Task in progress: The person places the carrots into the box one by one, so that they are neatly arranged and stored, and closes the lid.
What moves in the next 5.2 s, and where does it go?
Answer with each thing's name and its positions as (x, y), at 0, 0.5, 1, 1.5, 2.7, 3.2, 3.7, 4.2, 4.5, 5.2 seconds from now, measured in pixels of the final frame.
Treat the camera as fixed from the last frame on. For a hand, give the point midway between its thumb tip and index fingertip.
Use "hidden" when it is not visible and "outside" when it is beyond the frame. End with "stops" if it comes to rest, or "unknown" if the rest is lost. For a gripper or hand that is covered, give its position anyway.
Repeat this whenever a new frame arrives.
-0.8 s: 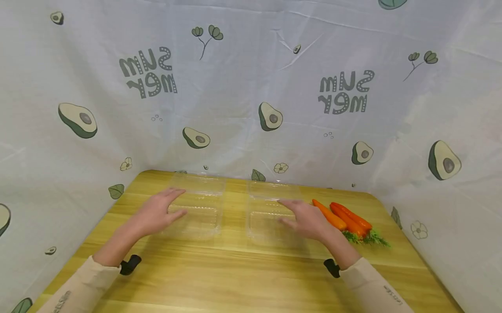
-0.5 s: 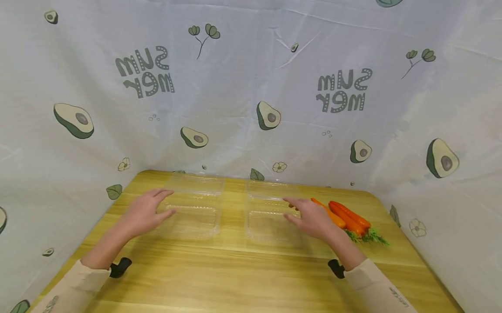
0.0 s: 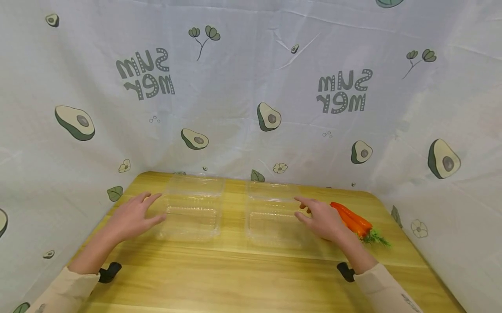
left hand: (171, 206) (168, 213) (169, 217) stops
right hand: (304, 208) (317, 207) (329, 210) (336, 215) (337, 225) (339, 228) (339, 230) (339, 237) (339, 238) (340, 230)

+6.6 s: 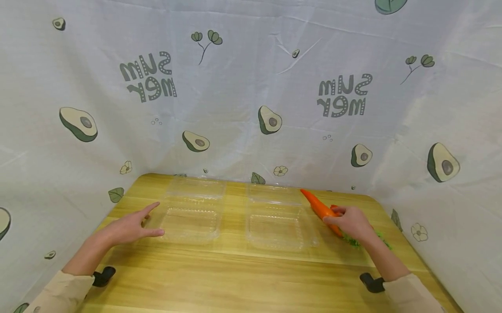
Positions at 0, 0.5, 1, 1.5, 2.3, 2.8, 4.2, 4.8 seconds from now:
dark orange carrot: (321, 209) (311, 201) (300, 195) (288, 191) (267, 184) (255, 184) (216, 192) (202, 197)
right hand: (338, 216) (328, 210) (318, 204) (305, 199) (285, 193) (273, 190) (234, 196) (220, 200)

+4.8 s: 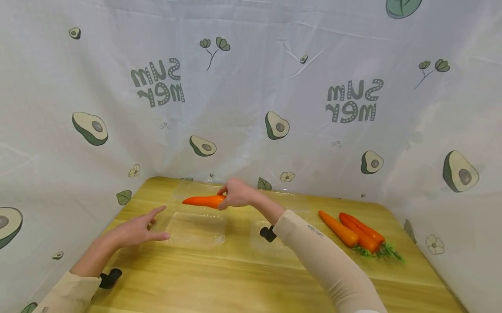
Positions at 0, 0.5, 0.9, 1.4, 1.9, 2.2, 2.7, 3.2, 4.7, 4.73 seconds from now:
dark orange carrot: (208, 202) (198, 206) (196, 207) (195, 208) (195, 210) (194, 211) (193, 214) (194, 216) (199, 216) (199, 216)
right hand: (226, 205) (216, 209) (214, 209) (212, 211) (214, 212) (217, 212) (220, 212) (219, 212) (248, 206) (250, 206)

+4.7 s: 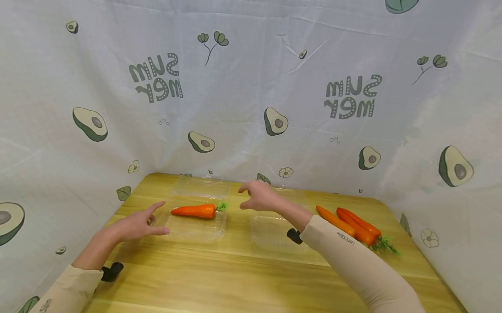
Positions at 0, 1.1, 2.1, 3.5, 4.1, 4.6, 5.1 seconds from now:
right hand: (247, 201) (283, 205) (318, 211) (346, 220) (352, 223) (355, 227) (356, 227)

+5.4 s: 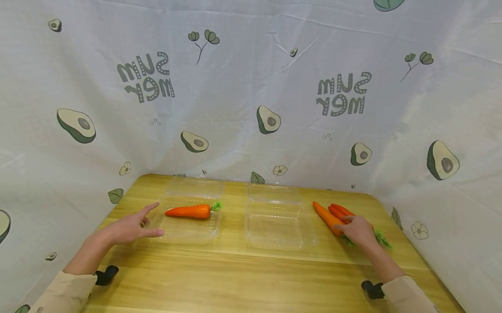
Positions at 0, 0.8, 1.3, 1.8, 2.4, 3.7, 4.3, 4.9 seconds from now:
light orange carrot: (329, 219) (329, 220) (330, 221) (330, 222) (330, 222) (320, 209) (305, 204) (293, 201)
right hand: (349, 224) (349, 229) (348, 234) (349, 235) (347, 234) (337, 214) (324, 210) (311, 207)

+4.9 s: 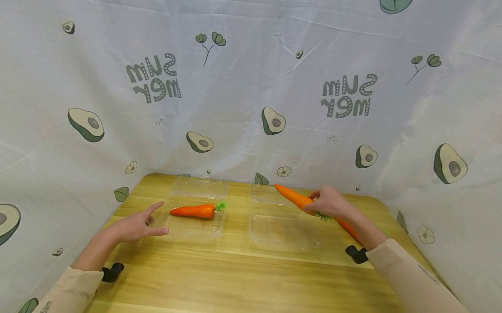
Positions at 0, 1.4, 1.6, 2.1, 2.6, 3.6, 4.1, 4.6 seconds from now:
light orange carrot: (298, 199) (262, 194) (257, 194) (244, 194) (229, 198) (196, 209) (192, 216) (192, 221)
right hand: (315, 208) (280, 201) (276, 201) (262, 200) (249, 203) (221, 210) (214, 220) (215, 224)

